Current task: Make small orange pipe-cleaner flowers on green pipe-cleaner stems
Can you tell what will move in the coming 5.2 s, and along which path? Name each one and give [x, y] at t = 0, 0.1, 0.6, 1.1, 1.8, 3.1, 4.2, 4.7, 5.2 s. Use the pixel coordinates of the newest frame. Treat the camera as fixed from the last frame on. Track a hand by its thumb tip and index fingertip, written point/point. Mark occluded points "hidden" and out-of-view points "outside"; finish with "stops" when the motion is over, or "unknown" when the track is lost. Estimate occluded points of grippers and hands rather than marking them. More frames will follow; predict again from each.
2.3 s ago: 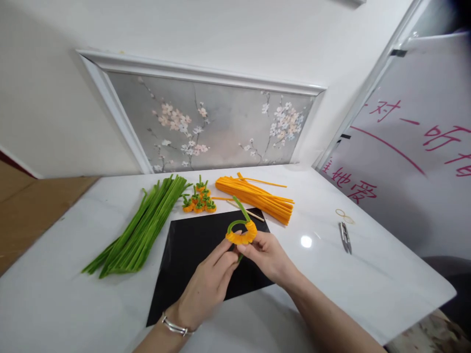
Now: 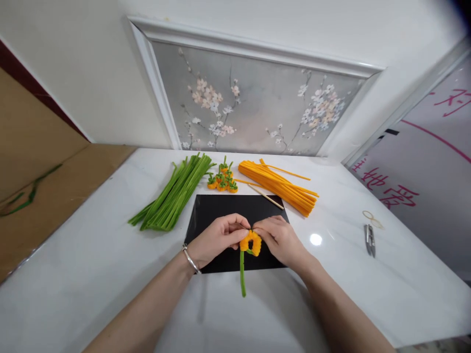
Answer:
orange pipe-cleaner flower with green stem: [251, 243] [251, 240] [254, 233] [250, 224] [244, 236] [237, 236] [245, 229] [243, 234] [248, 231]
left hand: [252, 233]/[251, 231] [253, 235]/[252, 229] [251, 232]/[252, 221] [244, 217]/[247, 215] [244, 212]/[255, 225] [234, 208]/[247, 221] [243, 213]/[251, 222] [252, 227]/[257, 233] [248, 230]/[255, 217]
right hand: [257, 227]/[252, 235] [258, 225]/[254, 231] [266, 218]/[261, 223] [265, 221]/[259, 224] [261, 226]/[257, 233] [252, 234]/[246, 233] [256, 226]/[253, 231] [257, 232]/[249, 233] [256, 233]/[252, 230]

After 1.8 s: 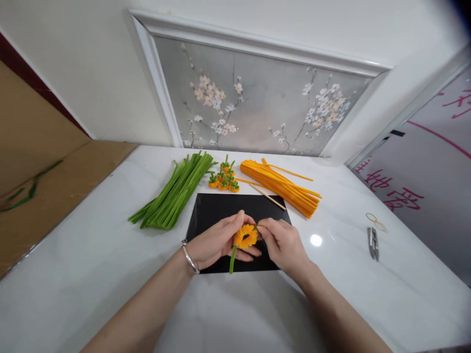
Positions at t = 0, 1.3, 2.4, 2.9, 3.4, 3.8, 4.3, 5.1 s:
orange pipe-cleaner flower with green stem: [246, 236] [238, 236] [247, 229] [244, 235] [249, 232] [254, 225] stops
left hand: [246, 212]/[256, 226] [236, 207]/[249, 221] [244, 213]/[253, 222] [254, 228]/[259, 234] [249, 230]/[257, 218] [251, 232]/[256, 222] [252, 231]/[253, 205] [256, 232]/[258, 207]
right hand: [263, 227]/[258, 234] [253, 234]/[247, 233] [257, 227]/[255, 231] [259, 233]/[251, 234] [257, 234]/[254, 230] [262, 230]/[262, 227] [259, 231]/[261, 224] [268, 222]/[262, 224]

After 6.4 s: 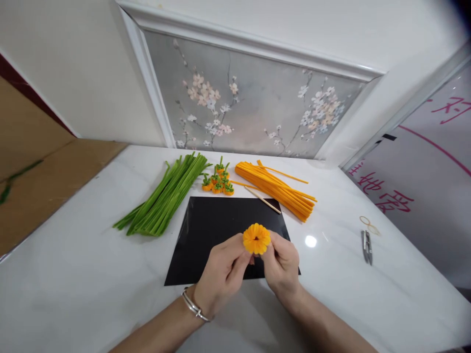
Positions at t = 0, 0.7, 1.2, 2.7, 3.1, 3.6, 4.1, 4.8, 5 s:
orange pipe-cleaner flower with green stem: [257, 239] [249, 236] [245, 235] [242, 230] [243, 234] [243, 233] [248, 248] [246, 241] [245, 242]
left hand: [250, 249]/[254, 266] [247, 248]/[265, 233] [251, 234]/[254, 221] [247, 235]/[248, 227] [250, 236]/[251, 233] [246, 232]/[245, 229] [251, 247]/[254, 249] [252, 246]/[253, 233] [250, 245]/[250, 234]
right hand: [260, 239]/[256, 260] [253, 242]/[247, 239] [260, 235]/[255, 239] [286, 214]/[275, 208] [261, 234]/[256, 234] [249, 248]/[243, 253] [260, 239]/[251, 242] [261, 234]/[256, 237] [257, 235]/[252, 231]

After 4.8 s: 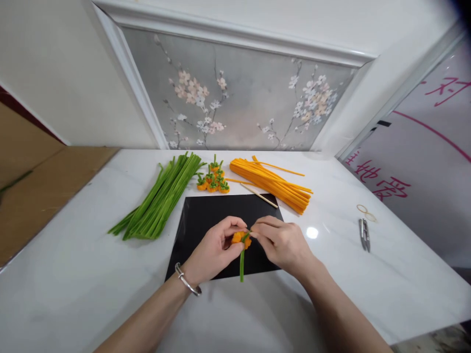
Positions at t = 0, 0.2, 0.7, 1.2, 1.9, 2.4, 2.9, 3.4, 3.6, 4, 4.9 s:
orange pipe-cleaner flower with green stem: [242, 239] [241, 240] [240, 244] [242, 249] [245, 249] [239, 247] [236, 251] [236, 242] [237, 242] [242, 236] [245, 237]
left hand: [247, 243]/[248, 231] [246, 243]/[245, 231] [246, 246]/[247, 246] [250, 251]/[248, 256] [248, 248]/[258, 236] [244, 246]/[249, 233] [240, 256]/[252, 239] [245, 248]/[255, 234] [240, 249]/[254, 232] [240, 239]/[251, 223] [243, 240]/[256, 232]
right hand: [257, 231]/[252, 234] [253, 232]/[247, 229] [253, 239]/[247, 245] [261, 236]/[252, 244] [254, 237]/[249, 245] [250, 246]/[246, 250] [245, 250]/[243, 254] [248, 244]/[241, 245] [250, 244]/[240, 244] [251, 237]/[245, 246] [250, 233]/[250, 240]

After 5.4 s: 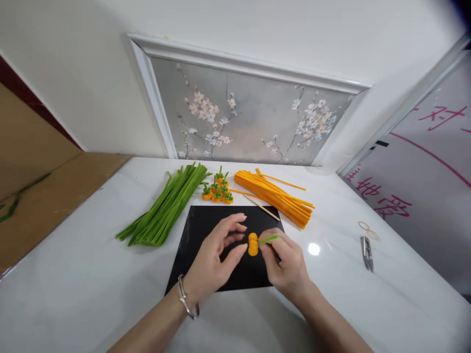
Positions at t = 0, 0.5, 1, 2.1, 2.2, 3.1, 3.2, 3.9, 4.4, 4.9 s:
orange pipe-cleaner flower with green stem: [253, 244] [248, 254] [249, 246] [251, 243] [251, 241] [249, 237] [249, 239] [253, 239] [252, 242] [250, 245]
left hand: [242, 243]/[245, 217] [254, 260]/[250, 254] [250, 244]/[250, 238] [250, 245]/[247, 238] [248, 243]/[246, 236] [246, 234]/[244, 233] [247, 235]/[246, 231] [254, 249]/[253, 229] [253, 252]/[255, 232] [252, 257]/[259, 236]
right hand: [263, 244]/[259, 251] [248, 253]/[253, 259] [254, 254]/[254, 237] [255, 238]/[256, 238] [256, 237]/[257, 237] [251, 255]/[256, 221] [251, 257]/[254, 222] [257, 247]/[256, 230] [258, 246]/[257, 234] [256, 251]/[256, 244]

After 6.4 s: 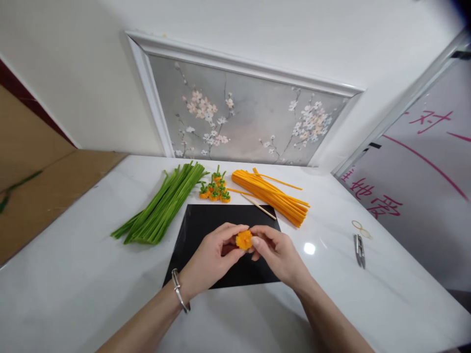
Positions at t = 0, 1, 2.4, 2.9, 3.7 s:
left hand: [244, 249]/[252, 230] [245, 238]/[247, 233] [245, 241]/[246, 219] [242, 242]/[245, 223] [241, 241]/[241, 238]
right hand: [252, 237]/[248, 233] [248, 240]/[241, 233] [252, 238]/[247, 229] [256, 233]/[255, 230] [243, 242]/[244, 240]

